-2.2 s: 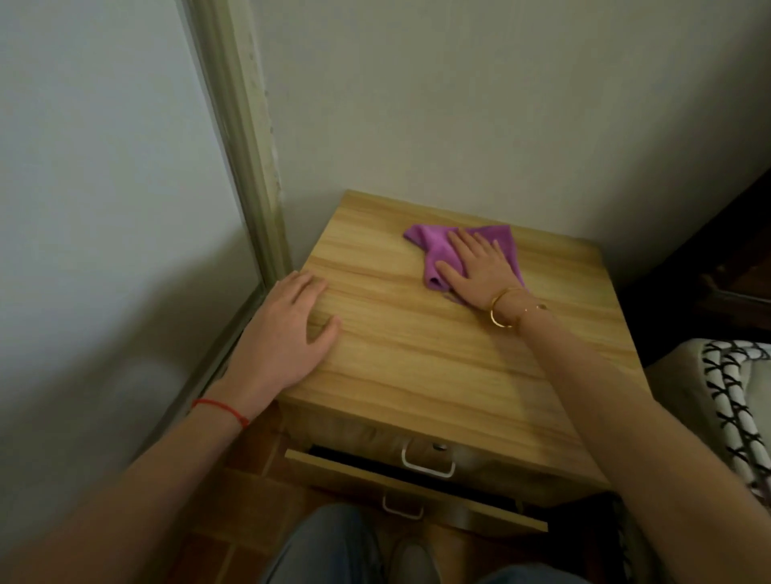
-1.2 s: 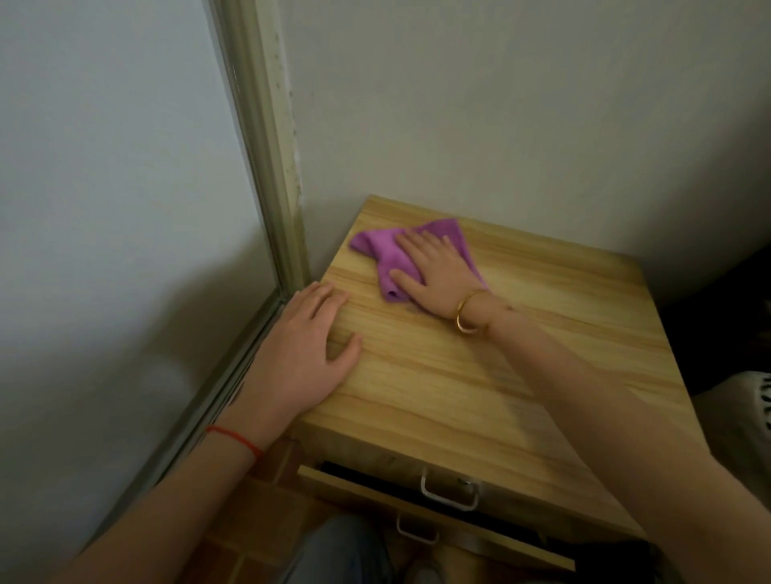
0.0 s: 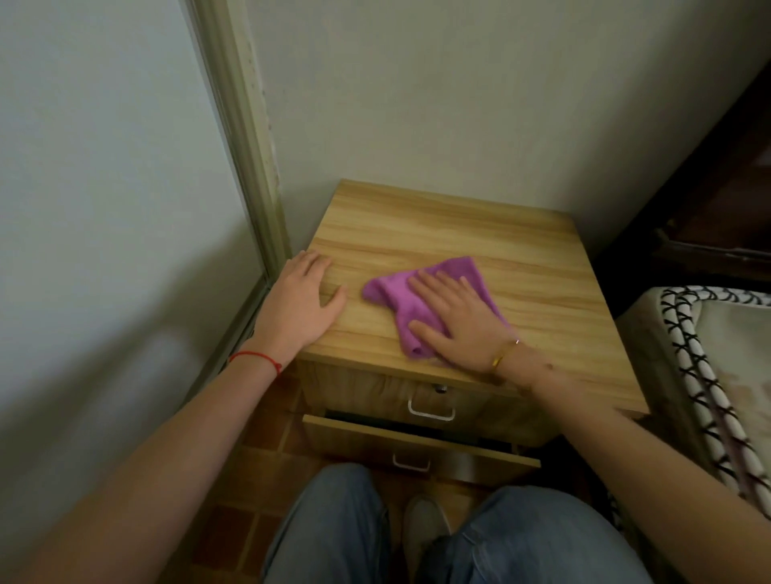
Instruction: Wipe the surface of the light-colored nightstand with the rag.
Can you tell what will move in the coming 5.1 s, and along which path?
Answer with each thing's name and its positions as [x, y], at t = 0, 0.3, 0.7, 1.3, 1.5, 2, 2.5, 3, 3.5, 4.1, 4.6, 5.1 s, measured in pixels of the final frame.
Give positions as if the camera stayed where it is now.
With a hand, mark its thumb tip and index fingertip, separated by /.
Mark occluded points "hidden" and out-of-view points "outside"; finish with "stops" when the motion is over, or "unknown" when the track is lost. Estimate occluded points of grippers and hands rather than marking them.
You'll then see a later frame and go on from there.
purple cleaning rag: [435, 303] [468, 295] [477, 287] [423, 310] [466, 268] [467, 235] [439, 213] [389, 204] [364, 235] [420, 246] [453, 267] [461, 290]
right hand: [412, 322]/[412, 274] [443, 309]/[449, 267] [451, 298]/[457, 259] [405, 332]/[400, 282] [443, 282]/[449, 245] [443, 245]/[454, 217] [419, 223]/[430, 198] [369, 217]/[376, 189] [351, 254]/[347, 218] [403, 262]/[406, 228] [429, 281]/[432, 244] [440, 306]/[440, 263]

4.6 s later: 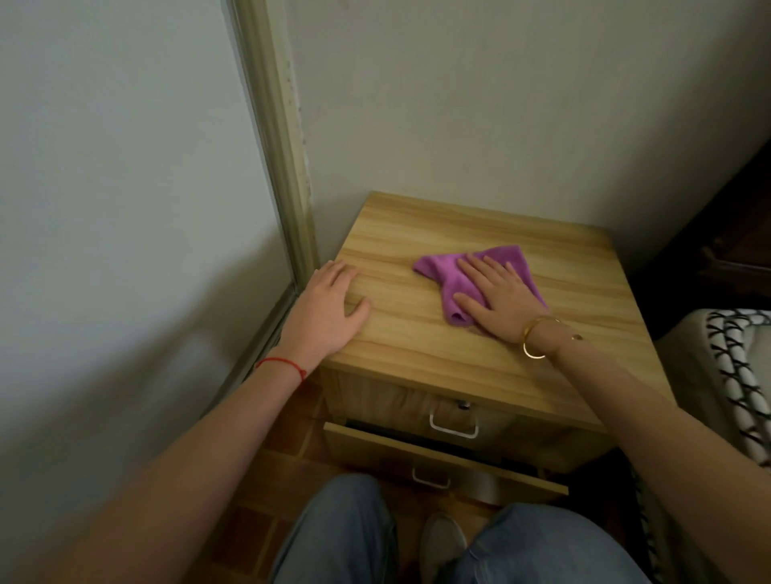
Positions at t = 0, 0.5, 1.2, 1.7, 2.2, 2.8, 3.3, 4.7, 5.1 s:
purple cleaning rag: [479, 282] [488, 305] [477, 306] [497, 290] [489, 281] [412, 282] [381, 254] [397, 288] [405, 297]
left hand: [370, 294]/[355, 261] [370, 294]/[355, 261] [371, 294]/[355, 260] [370, 293]/[354, 260] [370, 293]/[354, 260] [353, 305]/[336, 271] stops
right hand: [454, 295]/[459, 258] [465, 321]/[466, 277] [457, 324]/[456, 281] [472, 300]/[478, 262] [463, 292]/[472, 256] [394, 298]/[395, 258] [367, 272]/[364, 237] [380, 311]/[369, 267] [382, 316]/[379, 269]

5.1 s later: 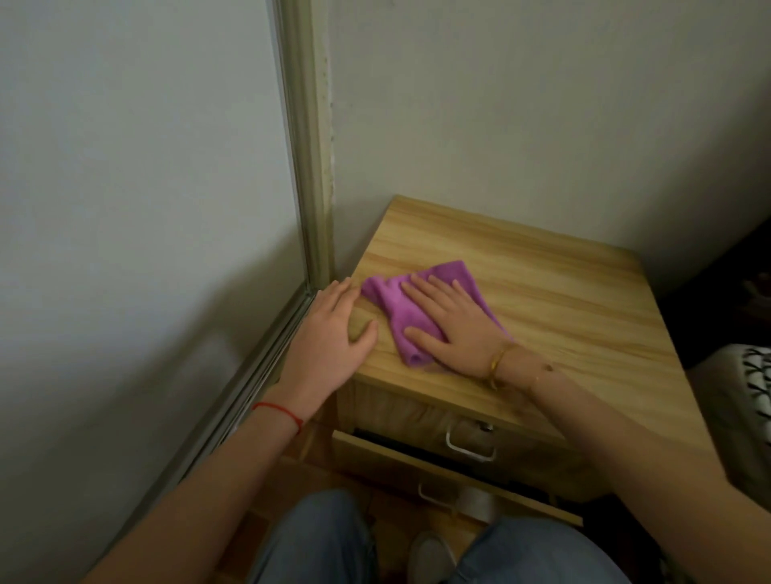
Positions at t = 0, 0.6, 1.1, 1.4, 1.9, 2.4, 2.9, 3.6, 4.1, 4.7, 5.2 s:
purple cleaning rag: [431, 309] [418, 318] [405, 273] [397, 309] [478, 321] [500, 282] [468, 247] [394, 229] [405, 259] [487, 271] [523, 310]
left hand: [377, 319]/[360, 280] [348, 343]/[332, 304] [348, 343]/[330, 304] [349, 342]/[334, 305] [377, 331]/[360, 292] [397, 314]/[376, 277] stops
right hand: [407, 328]/[406, 278] [396, 336]/[393, 287] [381, 287]/[385, 250] [378, 330]/[371, 280] [459, 340]/[456, 291] [473, 294]/[481, 259] [444, 256]/[453, 228] [377, 241]/[379, 213] [393, 281]/[387, 242] [461, 283]/[470, 249] [499, 323]/[504, 282]

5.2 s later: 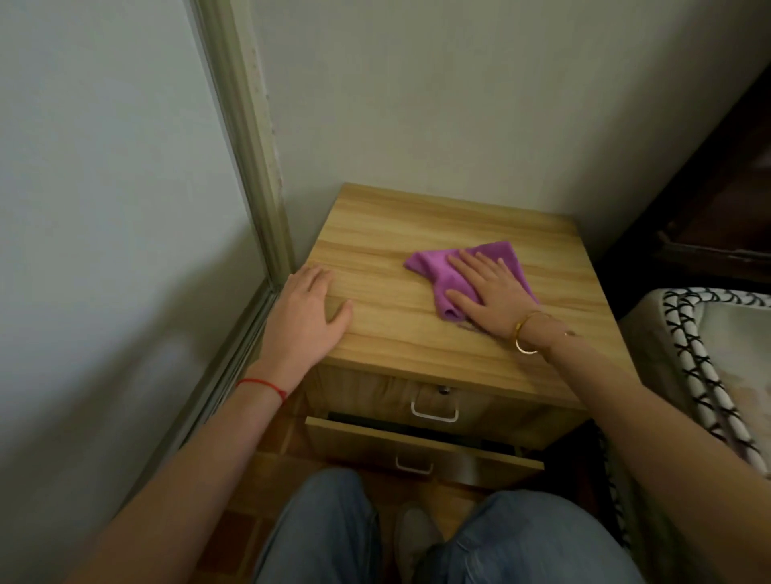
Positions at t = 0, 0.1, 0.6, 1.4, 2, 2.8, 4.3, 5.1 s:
purple cleaning rag: [470, 278] [465, 282] [478, 254] [437, 238] [530, 291] [571, 309] [521, 229] [499, 270]
left hand: [349, 298]/[327, 267] [352, 297]/[333, 269] [381, 292]/[363, 262] [381, 292]/[363, 262] [383, 294]/[364, 263] [456, 307]/[434, 271] stops
right hand: [448, 292]/[451, 254] [440, 297]/[446, 258] [451, 264]/[462, 234] [418, 250]/[422, 220] [504, 300]/[512, 264] [541, 316]/[553, 280] [496, 233]/[509, 210] [482, 285]/[480, 249]

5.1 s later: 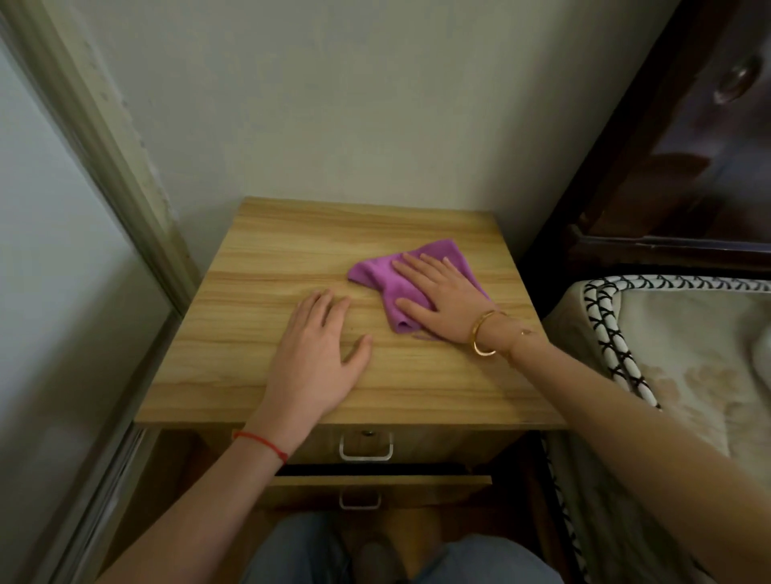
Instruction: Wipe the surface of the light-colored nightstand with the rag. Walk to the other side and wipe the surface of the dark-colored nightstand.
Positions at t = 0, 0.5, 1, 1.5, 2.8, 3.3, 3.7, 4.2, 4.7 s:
purple cleaning rag: [419, 282] [411, 330] [361, 291] [409, 278] hidden hidden hidden hidden hidden
left hand: [369, 333]/[346, 294] [317, 334]/[289, 291] [302, 341]/[275, 302] [304, 340]/[277, 301] unknown
right hand: [401, 301]/[398, 259] [390, 354]/[382, 300] [337, 313]/[337, 270] [390, 292]/[388, 264] unknown

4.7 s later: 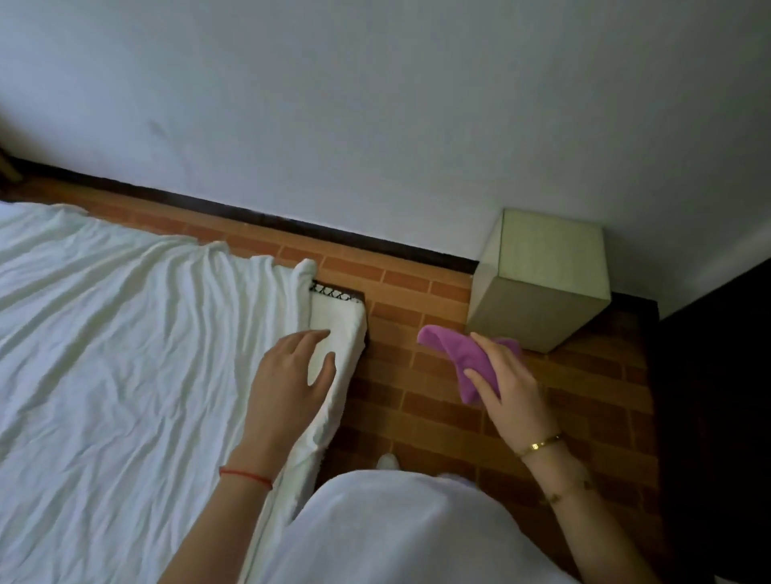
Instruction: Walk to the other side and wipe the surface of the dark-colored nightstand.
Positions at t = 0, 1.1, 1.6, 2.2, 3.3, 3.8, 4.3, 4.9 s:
purple cleaning rag: [471, 359] [363, 81] [244, 48] [125, 30] outside outside outside outside
left hand: [328, 358]/[325, 336] [300, 99]/[291, 97] [189, 68]/[180, 66] [69, 51]/[60, 51] outside outside outside outside
right hand: [468, 369]/[474, 334] [364, 85]/[358, 73] [247, 50]/[238, 40] [128, 32]/[117, 24] outside outside outside outside

